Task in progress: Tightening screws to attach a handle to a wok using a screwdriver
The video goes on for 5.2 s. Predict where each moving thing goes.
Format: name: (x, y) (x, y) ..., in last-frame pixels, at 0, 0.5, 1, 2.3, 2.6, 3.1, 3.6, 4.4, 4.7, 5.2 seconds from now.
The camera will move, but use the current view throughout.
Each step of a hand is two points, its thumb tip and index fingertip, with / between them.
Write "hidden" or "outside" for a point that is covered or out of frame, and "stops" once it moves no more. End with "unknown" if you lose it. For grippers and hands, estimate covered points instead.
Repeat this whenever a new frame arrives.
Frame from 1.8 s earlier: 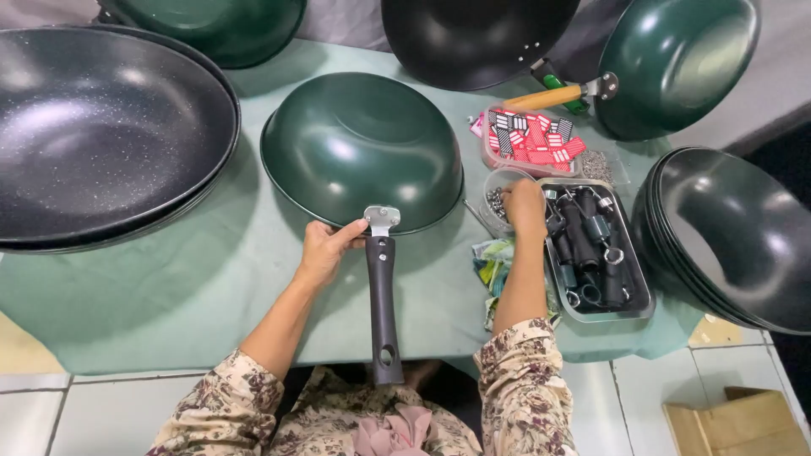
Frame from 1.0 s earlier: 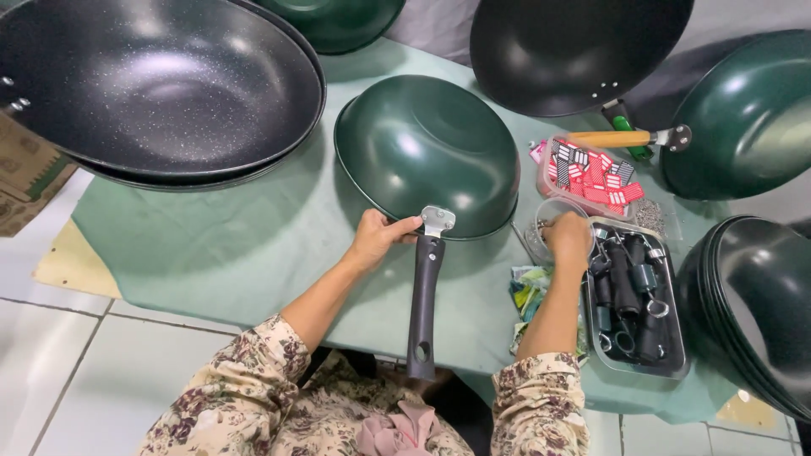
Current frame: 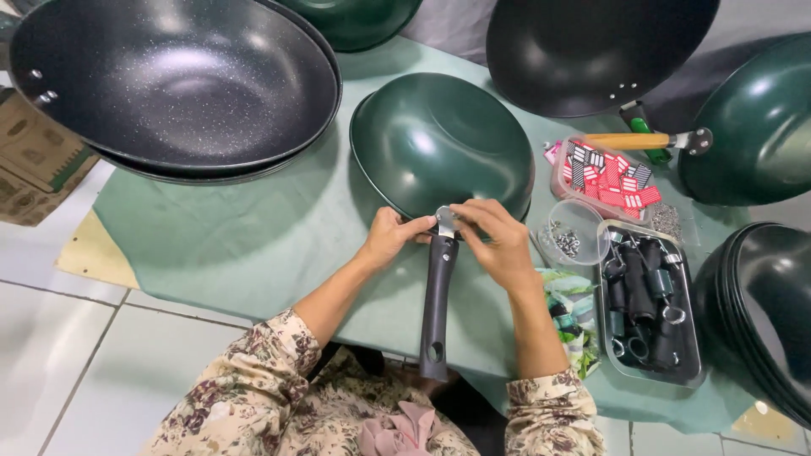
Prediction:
right hand: (460, 219)/(452, 207) (441, 220)/(438, 222) (443, 217)/(441, 220) (475, 209)/(450, 214) (473, 210)/(448, 216) (469, 214)/(445, 219) (471, 216)/(445, 215) (439, 221)/(445, 211) stops

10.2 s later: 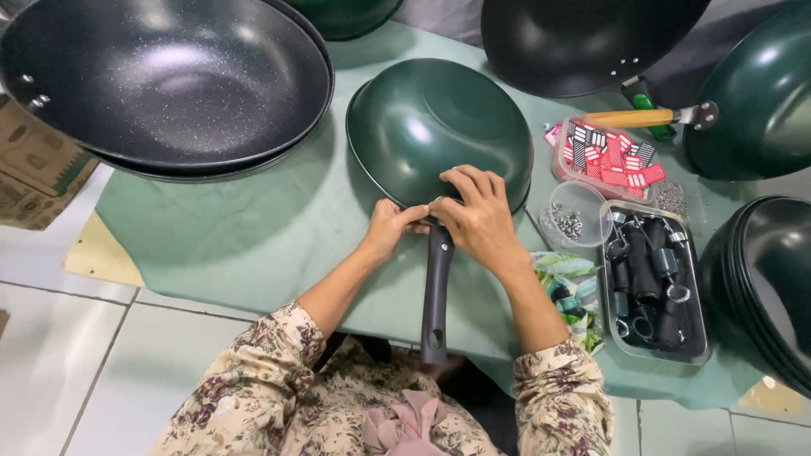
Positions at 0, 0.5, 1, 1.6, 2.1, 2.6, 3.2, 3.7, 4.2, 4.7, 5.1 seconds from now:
green wok with dark green and black handle: (438, 142) (438, 148) (440, 150) (440, 152) (444, 166) (461, 172) (504, 124) (455, 163) (427, 203) (431, 192) (428, 188)
left hand: (429, 210)/(430, 211) (431, 211)/(432, 211) (431, 209)/(432, 212) (428, 205)/(428, 214) (436, 225)/(438, 234) (423, 255)/(429, 203) (424, 174)/(438, 130) (363, 199)/(348, 166) (372, 276)/(337, 234) (367, 241)/(354, 225) (408, 302)/(403, 276)
right hand: (428, 206)/(439, 207) (433, 211)/(442, 213) (434, 213)/(443, 217) (431, 213)/(442, 216) (497, 231)/(506, 237) (518, 228)/(533, 236) (573, 186)/(593, 161) (496, 248)/(532, 223) (529, 242)/(538, 223) (547, 225)/(548, 208) (575, 253)/(572, 243)

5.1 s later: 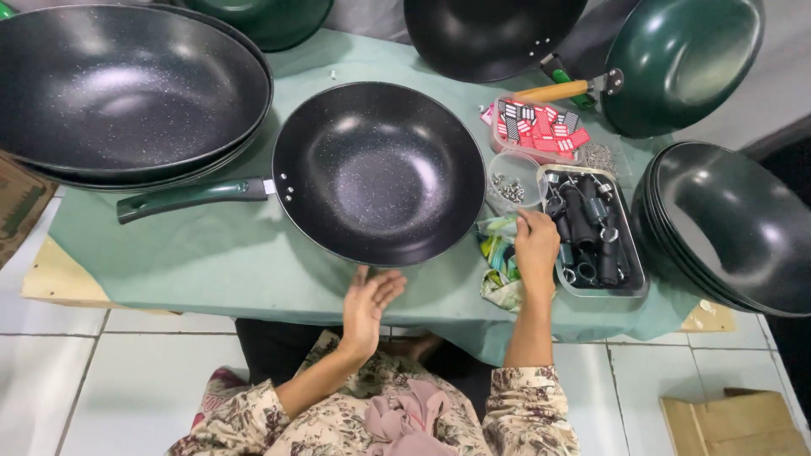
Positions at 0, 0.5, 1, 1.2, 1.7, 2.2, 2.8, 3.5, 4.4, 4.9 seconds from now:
green wok with dark green and black handle: (379, 175) (379, 175) (379, 175) (379, 175) (379, 175) (379, 175) (379, 175) (383, 174) (399, 170) (418, 119)
yellow-handled screwdriver: (494, 213) (494, 213) (494, 213) (498, 230) (500, 239) (526, 235) (538, 246) (363, 203) (377, 224) (420, 184)
green patterned cloth: (502, 261) (515, 271) (520, 274) (516, 275) (519, 280) (522, 274) (510, 255) stops
left hand: (374, 281)/(369, 261) (500, 258)/(514, 236) (501, 283)/(503, 253) (503, 283)/(502, 255) (502, 281)/(502, 260) (518, 266)/(516, 234) (511, 281)/(520, 248) (291, 214)/(273, 205) (321, 218)/(303, 197) (331, 150)/(321, 110)
right hand: (522, 217)/(519, 209) (508, 229)/(510, 228) (503, 247)/(507, 238) (500, 247)/(507, 238) (506, 260)/(510, 240) (526, 269)/(538, 240) (545, 274)/(558, 254) (390, 222)/(396, 201) (402, 244)/(405, 222) (441, 207)/(443, 188)

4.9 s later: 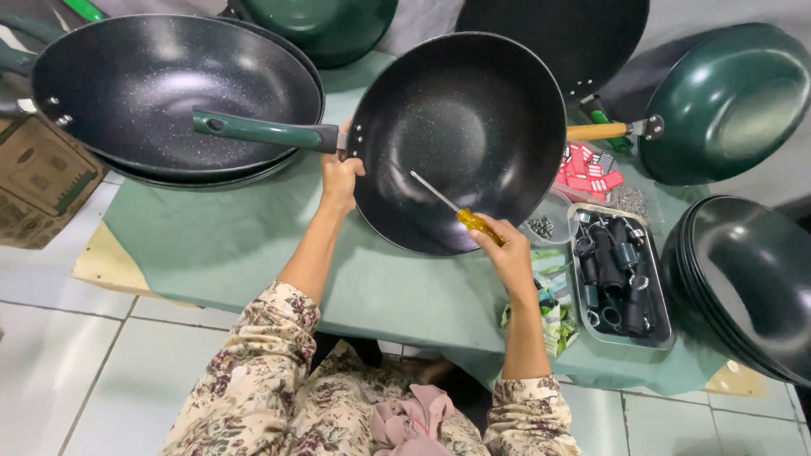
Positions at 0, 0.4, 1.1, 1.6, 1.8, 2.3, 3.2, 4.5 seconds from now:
green wok with dark green and black handle: (455, 144) (461, 149) (470, 158) stops
yellow-handled screwdriver: (460, 213) (463, 179) (448, 154) (436, 162) (433, 163) (435, 163) (430, 162) (432, 157)
left hand: (371, 167)/(366, 129) (364, 171)/(359, 134) (368, 176)/(357, 129) (371, 182)/(359, 134) (368, 186)/(354, 143) (369, 182)/(355, 135) (368, 181)/(354, 130) (366, 178)/(353, 138)
right hand: (469, 234)/(473, 215) (484, 200)/(486, 178) (482, 172)/(482, 156) (477, 174)/(476, 166) (472, 174)/(470, 167) (474, 173)/(472, 166) (469, 183)/(472, 154) (485, 175)/(489, 146)

